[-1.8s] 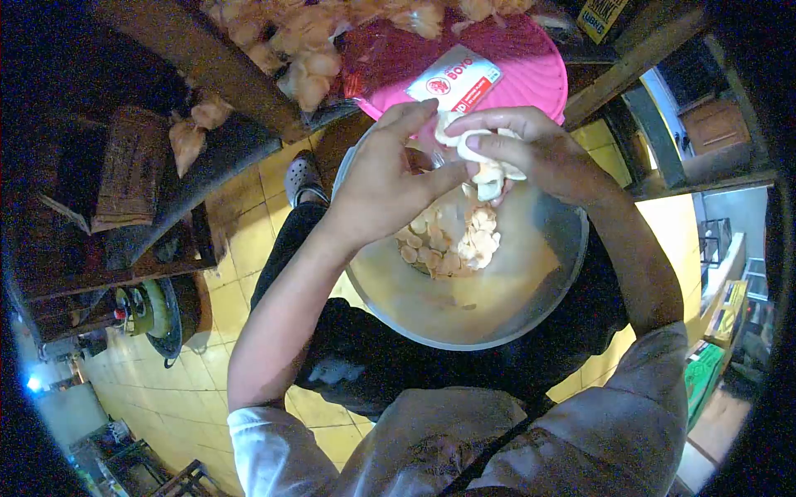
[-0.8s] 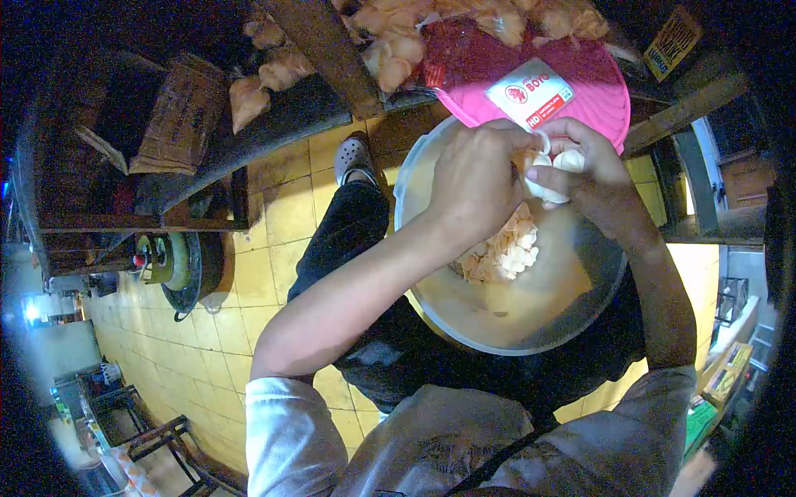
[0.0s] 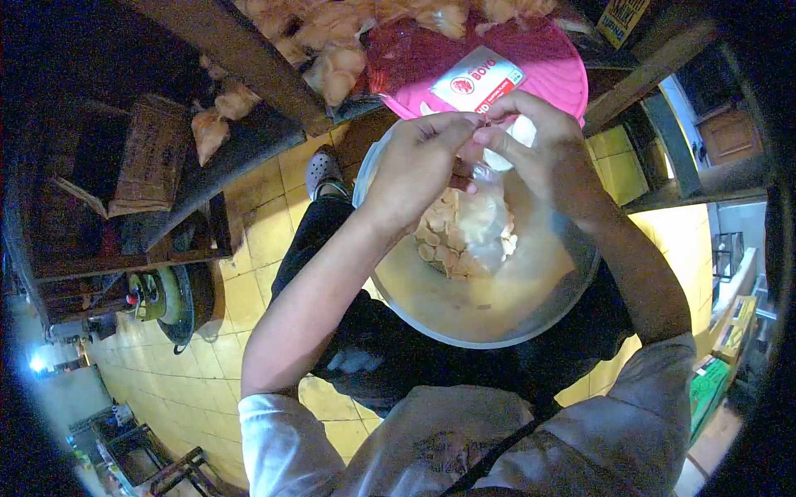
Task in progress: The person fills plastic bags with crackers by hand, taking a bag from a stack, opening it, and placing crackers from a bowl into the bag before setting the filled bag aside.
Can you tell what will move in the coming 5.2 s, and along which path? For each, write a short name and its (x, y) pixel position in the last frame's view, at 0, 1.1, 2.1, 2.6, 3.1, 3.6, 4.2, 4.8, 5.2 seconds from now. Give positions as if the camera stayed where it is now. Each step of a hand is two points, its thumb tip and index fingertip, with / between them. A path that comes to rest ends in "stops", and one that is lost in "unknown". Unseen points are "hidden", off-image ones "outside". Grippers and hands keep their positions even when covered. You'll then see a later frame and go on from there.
clear plastic bag: (480, 211) (452, 182) (493, 203) (483, 196) (468, 166) (459, 168) (450, 170) (479, 174) (483, 179)
handful of crackers: (507, 142) (526, 152) hidden hidden hidden hidden hidden hidden hidden
handful of crackers: hidden hidden hidden hidden hidden hidden (470, 224) (504, 155) (507, 145)
left hand: (474, 122)/(488, 127) (437, 135)/(456, 130) (523, 190)/(521, 160) (498, 156)/(509, 162) (454, 143)/(445, 129) (432, 131)/(436, 120) (418, 150)/(429, 123) (463, 167)/(463, 133) (466, 175)/(471, 139)
right hand: (481, 140)/(493, 124) (486, 163)/(510, 157) (506, 121)/(495, 120) (504, 103)/(477, 116) (457, 172)/(463, 125) (491, 242)/(485, 225) (473, 231)/(460, 214) (505, 155)/(499, 152) (505, 144)/(500, 145)

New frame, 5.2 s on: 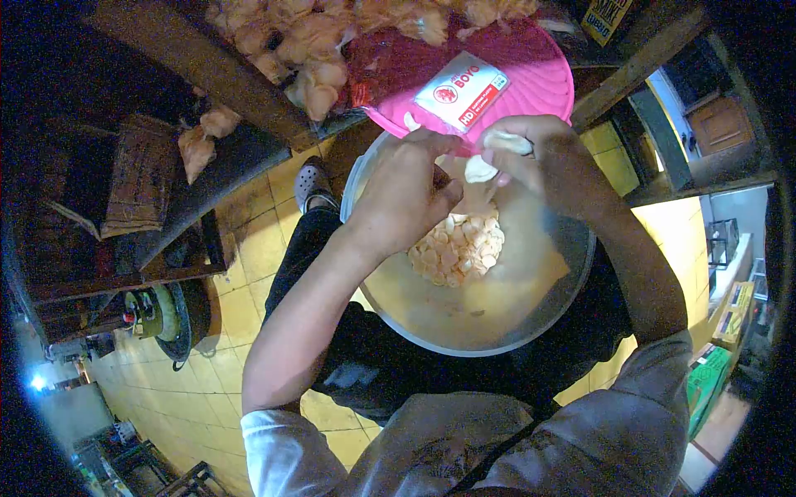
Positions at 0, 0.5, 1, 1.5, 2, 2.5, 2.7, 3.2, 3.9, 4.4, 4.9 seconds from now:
clear plastic bag: (470, 189) (470, 181) (497, 217) (403, 101) (438, 104) (399, 76) (410, 52) (513, 164) (523, 136) (512, 134) (553, 131)
left hand: (453, 186)/(456, 149) (453, 173)/(458, 137) (474, 137)/(534, 199) (444, 104)/(462, 135) (495, 118)/(531, 131) (469, 101)/(490, 116) (480, 92)/(506, 121) (498, 189)/(488, 168) (541, 137)/(516, 116) (519, 138)/(500, 107) (542, 156)/(521, 127)
right hand: (491, 153)/(486, 153) (478, 210)/(478, 128) (503, 191)/(483, 160) (492, 293)/(470, 283) (474, 221)/(474, 163) (613, 75)/(574, 118) (603, 98)/(569, 111) (497, 142)/(511, 135) (558, 110)/(556, 93) (545, 120)/(531, 92) (566, 122)/(560, 112)

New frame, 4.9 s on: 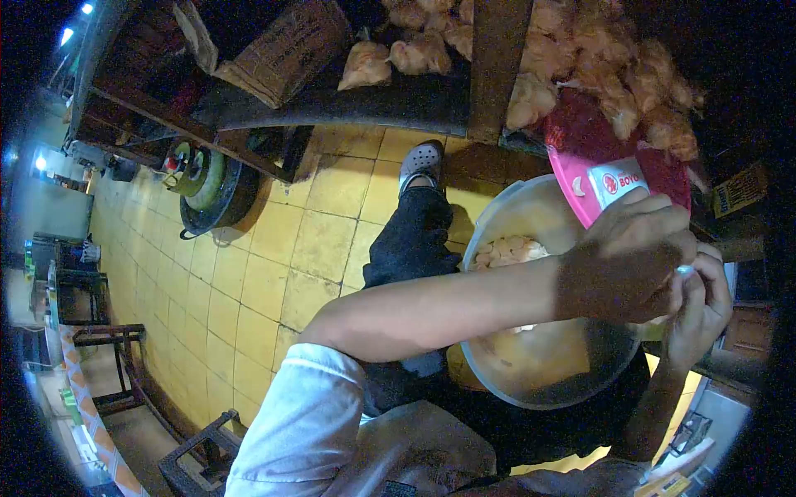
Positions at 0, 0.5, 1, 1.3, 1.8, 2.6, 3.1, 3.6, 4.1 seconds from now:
clear plastic bag: (682, 273) (669, 264) (656, 251) (645, 248) (639, 272) (640, 303) hidden hidden hidden
left hand: (672, 286)/(678, 263) (656, 273)/(656, 253) (643, 271)/(641, 244) (647, 238)/(650, 221) (646, 250)/(655, 243) (642, 284)/(642, 276) (598, 172)/(626, 168) (603, 193)/(612, 189) (602, 214)/(622, 210)
right hand: (685, 271)/(686, 262) (671, 268)/(688, 260) (663, 262)/(674, 259) (656, 251)/(664, 241) (656, 264)/(665, 255) (669, 261)/(655, 266) (675, 257)/(685, 225) (616, 235)/(618, 222) (640, 219)/(640, 212)

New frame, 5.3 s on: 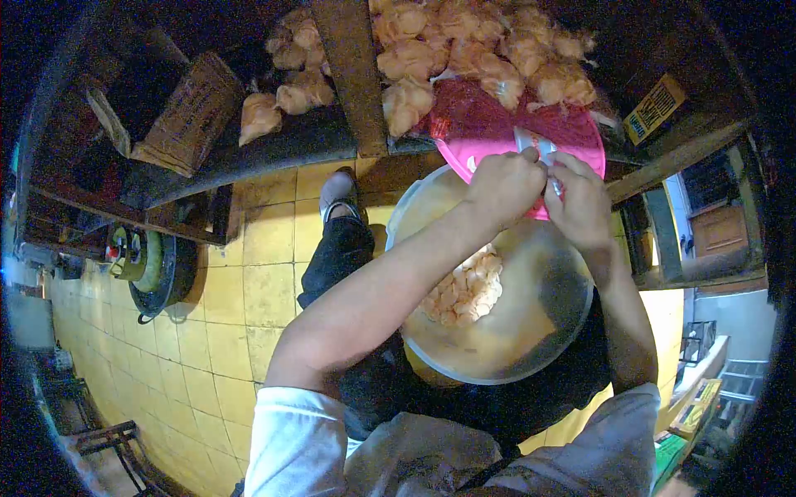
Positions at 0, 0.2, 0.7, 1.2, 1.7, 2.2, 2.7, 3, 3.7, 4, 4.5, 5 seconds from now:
clear plastic bag: hidden hidden (541, 186) (545, 172) (574, 153) (509, 143) (546, 154) (519, 112) (556, 160) (551, 157) (478, 204) (465, 204)
BOYO pack of plastic bags: (535, 152) (532, 151) (537, 157) (538, 171) (540, 157) (533, 160) (527, 164) stops
left hand: (526, 183)/(525, 177) (524, 176)/(524, 169) (522, 181)/(528, 172) (527, 165)/(533, 154) (516, 136)/(520, 124) (567, 206)/(546, 186) (529, 141)/(527, 131) (504, 130)/(495, 110) (545, 157)/(536, 152) (525, 150)/(524, 145) (494, 189)/(496, 174) (445, 178)/(432, 172)
right hand: (553, 181)/(550, 169) (550, 181)/(547, 172) (543, 183)/(545, 170) (555, 177)/(553, 174) (638, 152)/(637, 154) (585, 160)/(586, 155) (590, 155)/(577, 162) (604, 153)/(614, 144) (574, 180)/(579, 154) (594, 173)/(587, 149) (502, 235)/(493, 221) (480, 221)/(486, 210)

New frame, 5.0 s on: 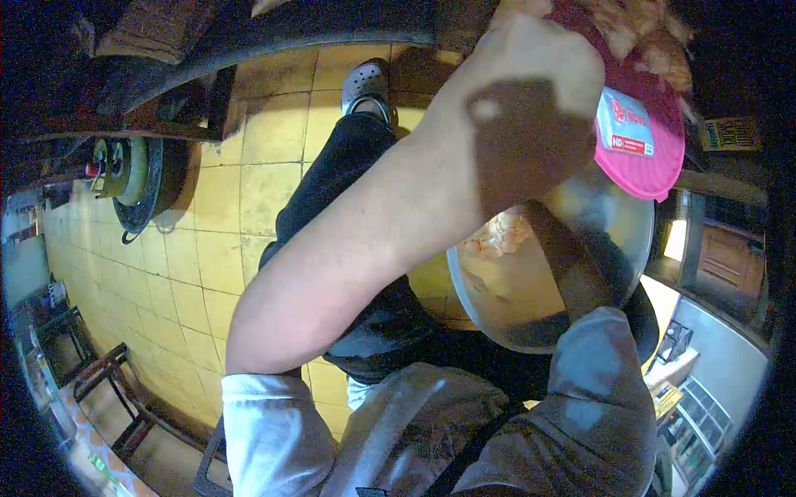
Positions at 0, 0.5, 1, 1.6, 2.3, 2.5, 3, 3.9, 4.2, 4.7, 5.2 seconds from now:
clear plastic bag: (626, 180) (591, 161) (597, 158) (554, 138) (620, 208) (605, 171) (606, 174) (608, 179) (626, 194) (615, 200) (595, 203)
handful of crackers: hidden (498, 256) (638, 188) (620, 195) hidden hidden hidden hidden hidden hidden hidden
handful of crackers: hidden hidden hidden hidden hidden hidden hidden (662, 215) (646, 210) (642, 202) (633, 207)
left hand: (611, 132)/(589, 113) (591, 112)/(599, 110) (616, 177)/(613, 143) (612, 222)/(657, 174) (609, 204)/(627, 192) (590, 133)/(609, 133) (590, 143)/(580, 140) (613, 176)/(622, 145) (645, 228)/(648, 164) (615, 214)/(637, 166) (625, 178)/(616, 155)
right hand: (528, 152)/(536, 143) (487, 273)/(479, 256) (650, 182)/(622, 152) (614, 190)/(634, 157) (608, 193)/(621, 144) (588, 192)/(603, 197) (610, 51)/(611, 41) (666, 236)/(653, 187) (645, 219)/(634, 179) (628, 211)/(631, 170) (631, 224)/(623, 177)

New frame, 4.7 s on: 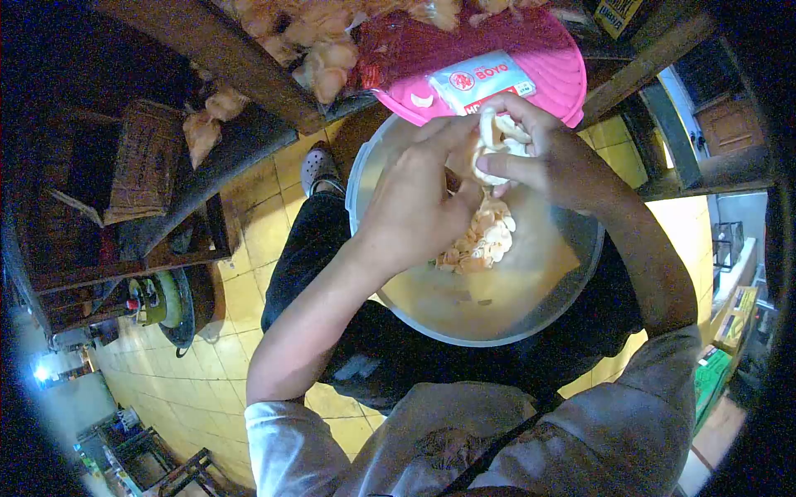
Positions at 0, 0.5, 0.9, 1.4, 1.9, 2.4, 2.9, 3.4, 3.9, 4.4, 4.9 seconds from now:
clear plastic bag: (463, 168) (452, 182) (461, 188) (470, 185) (473, 192) (472, 183) (492, 212) (504, 217) (505, 212) (522, 212) (493, 131)
handful of crackers: (500, 148) (492, 160) (503, 173) (514, 168) hidden hidden hidden hidden hidden hidden hidden
left hand: (471, 179)/(470, 121) (460, 142)/(455, 126) (456, 156)/(464, 137) (469, 146)/(467, 134) (456, 158)/(468, 132) (479, 152)/(465, 104) (513, 166)/(523, 180) (537, 208)/(520, 171) (543, 169)/(541, 177) (542, 175)/(545, 178) (505, 149)/(548, 181)
right hand: (480, 169)/(474, 127) (490, 177)/(471, 139) (490, 181)/(476, 131) (492, 162)/(486, 116) (501, 164)/(499, 148) (491, 174)/(480, 147) (539, 87)/(522, 85) (504, 120)/(496, 175) (532, 68)/(480, 117) (546, 75)/(517, 119) (496, 241)/(476, 192)

